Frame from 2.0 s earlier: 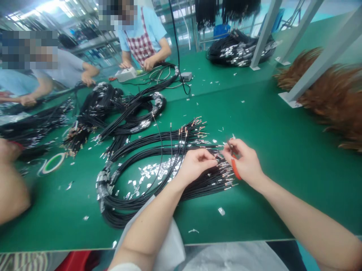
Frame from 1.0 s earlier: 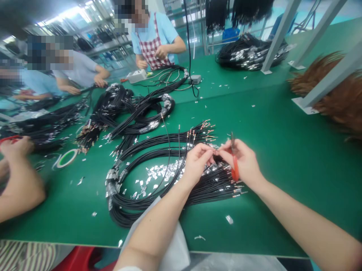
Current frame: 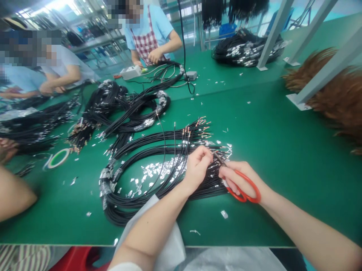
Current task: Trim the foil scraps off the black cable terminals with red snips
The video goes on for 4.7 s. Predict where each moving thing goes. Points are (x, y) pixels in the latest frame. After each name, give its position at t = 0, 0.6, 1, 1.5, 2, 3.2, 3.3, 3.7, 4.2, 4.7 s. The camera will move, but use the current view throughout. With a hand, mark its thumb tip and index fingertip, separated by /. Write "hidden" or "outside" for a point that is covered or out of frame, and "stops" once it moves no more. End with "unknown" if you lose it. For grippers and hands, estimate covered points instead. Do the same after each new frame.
red-handled snips: (238, 180) (252, 148) (242, 157) (234, 153) (232, 155) (228, 170) (228, 170) (228, 171) (236, 168) (238, 167)
black cable with foil tip: hidden hidden (215, 153) (214, 153) (210, 150) (206, 152) (207, 152) (204, 152) (212, 155) (214, 155)
left hand: (209, 152)/(209, 159) (219, 166)/(219, 161) (217, 158)/(218, 152) (222, 159)/(215, 162) (219, 154)/(215, 161) (215, 157)/(210, 165) (215, 158)/(209, 167) (212, 157)/(204, 167) (221, 164)/(216, 166) (221, 163)/(218, 166)
right hand: (221, 165)/(226, 177) (240, 149)/(246, 139) (231, 154)/(234, 145) (222, 152)/(227, 145) (218, 153)/(223, 145) (215, 165)/(219, 158) (214, 165)/(218, 159) (215, 167)/(217, 160) (219, 156)/(221, 154) (221, 156)/(225, 155)

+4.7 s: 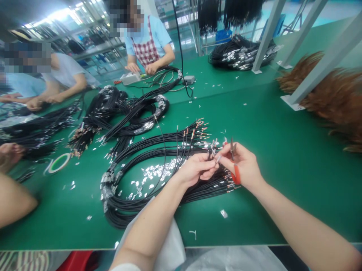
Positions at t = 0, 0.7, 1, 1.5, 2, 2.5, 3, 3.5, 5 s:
red-handled snips: (235, 166) (230, 162) (227, 165) (224, 169) (226, 172) (225, 169) (230, 176) (229, 174) (237, 158)
black cable with foil tip: (212, 155) (211, 154) (204, 149) (199, 150) (200, 151) (204, 151) (198, 147) (198, 147) hidden
left hand: (219, 163)/(216, 166) (221, 163)/(217, 165) (213, 153)/(209, 156) (210, 153)/(210, 153) (211, 159)/(207, 160) (213, 159)/(209, 160) (207, 151)/(205, 154) (205, 151)/(205, 155) (222, 162)/(218, 162)
right hand: (218, 156)/(223, 154) (220, 154)/(222, 151) (212, 156)/(218, 153) (206, 166)/(213, 158) (208, 169)/(215, 159) (209, 164)/(217, 159) (212, 170)/(220, 176) (210, 166)/(216, 178) (221, 154)/(228, 151)

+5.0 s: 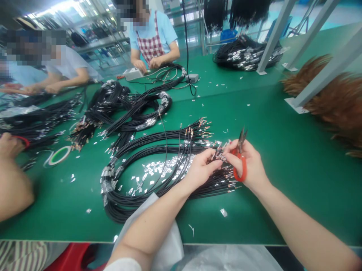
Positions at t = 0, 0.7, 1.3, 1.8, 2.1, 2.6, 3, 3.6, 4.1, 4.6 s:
red-handled snips: (240, 158) (235, 162) (237, 160) (226, 167) (225, 168) (226, 169) (227, 169) (238, 161) (237, 166) (233, 165)
black cable with foil tip: (217, 155) (214, 155) (216, 154) (203, 146) (204, 147) (206, 149) (205, 148) (208, 150) (218, 157) (215, 156)
left hand: (224, 161)/(220, 161) (222, 159)/(215, 162) (224, 159)/(216, 161) (212, 147)/(208, 155) (214, 150)/(209, 157) (213, 152)/(210, 157) (214, 152)/(209, 158) (217, 152)/(212, 159) (223, 164)/(220, 167) (223, 162)/(212, 162)
right hand: (224, 153)/(231, 150) (221, 155)/(228, 151) (221, 154)/(230, 151) (216, 163)/(218, 157) (215, 162)/(218, 158) (216, 163)/(221, 161) (216, 162)/(221, 161) (222, 155)/(226, 151) (222, 157)/(227, 155) (220, 157)/(225, 154)

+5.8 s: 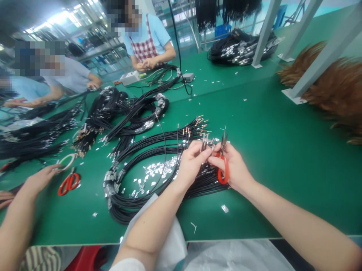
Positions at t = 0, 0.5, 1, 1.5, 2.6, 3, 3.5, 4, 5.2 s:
red-handled snips: (223, 161) (221, 163) (229, 157) (230, 170) (241, 147) (236, 150) (236, 149) (233, 154) (228, 169)
black cable with foil tip: (205, 147) (202, 148) (207, 149) (197, 144) hidden hidden hidden hidden hidden
black cable with foil tip: hidden hidden hidden hidden (218, 156) (215, 156) (213, 153) (214, 153) (204, 151)
left hand: (211, 148)/(211, 153) (210, 149)/(211, 154) (215, 153)/(213, 158) (205, 143)/(202, 152) (223, 159)/(219, 168) (225, 161)/(222, 167) (222, 157)/(217, 159) (222, 156)/(218, 161) (214, 152)/(211, 157)
right hand: (207, 158)/(216, 152) (204, 160)/(215, 153) (215, 152)/(223, 147) (212, 164)/(220, 176) (228, 145)/(234, 137) (222, 150)/(228, 144) (223, 149)/(229, 142) (221, 152)/(231, 148) (214, 163)/(218, 155)

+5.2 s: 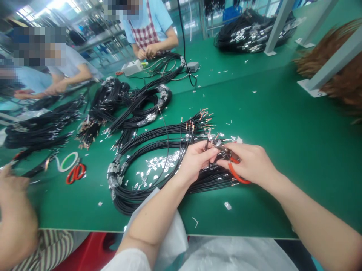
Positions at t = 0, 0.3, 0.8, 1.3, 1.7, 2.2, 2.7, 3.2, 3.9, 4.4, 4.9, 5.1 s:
red-handled snips: (233, 166) (234, 161) (244, 155) (245, 154) (242, 153) (240, 156) (233, 160) (231, 164) (254, 166) (242, 170) (240, 150) (240, 149)
black cable with foil tip: (208, 147) (202, 143) (214, 148) (216, 149) (215, 149) (211, 147) (206, 146) (207, 146) (200, 142) (199, 144) hidden hidden
left hand: (219, 148)/(215, 154) (214, 144)/(212, 147) (225, 152)/(221, 154) (226, 154)/(221, 155) (226, 155)/(220, 154) (225, 153)/(218, 154) (220, 150)/(217, 147) (215, 148)/(213, 153) (211, 146)/(208, 150) (211, 148)/(207, 151) (221, 150)/(223, 149) (227, 154)/(229, 156)
right hand: (218, 159)/(223, 151) (220, 157)/(224, 149) (226, 147)/(232, 145) (226, 148)/(234, 145) (226, 146)/(233, 144) (226, 147)/(230, 146) (213, 157)/(222, 151) (215, 157)/(223, 153) (226, 161)/(229, 162) (221, 165)/(224, 177) (226, 149)/(227, 136) (227, 146)/(228, 136)

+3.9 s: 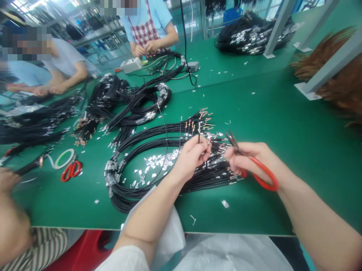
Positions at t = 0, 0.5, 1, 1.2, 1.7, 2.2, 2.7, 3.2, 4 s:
red-handled snips: (252, 164) (240, 169) (238, 149) (239, 148) (238, 152) (235, 150) (233, 150) (233, 150) (228, 159)
black cable with foil tip: hidden hidden (214, 145) (220, 149) (217, 149) (212, 145) (214, 146) (214, 146) (203, 140)
left hand: (210, 144)/(208, 149) (210, 146)/(206, 150) (220, 149)/(222, 148) (226, 153)/(227, 155) (227, 155)/(221, 160) (220, 148)/(216, 155) (224, 150)/(217, 155) (224, 153)/(216, 154) (214, 142)/(209, 149)
right hand: (225, 159)/(227, 160) (220, 163)/(222, 175) (225, 148)/(227, 135) (226, 145)/(227, 135) (226, 151)/(231, 141) (221, 149)/(232, 137) (221, 148)/(230, 139) (221, 147)/(230, 139) (218, 153)/(220, 145)

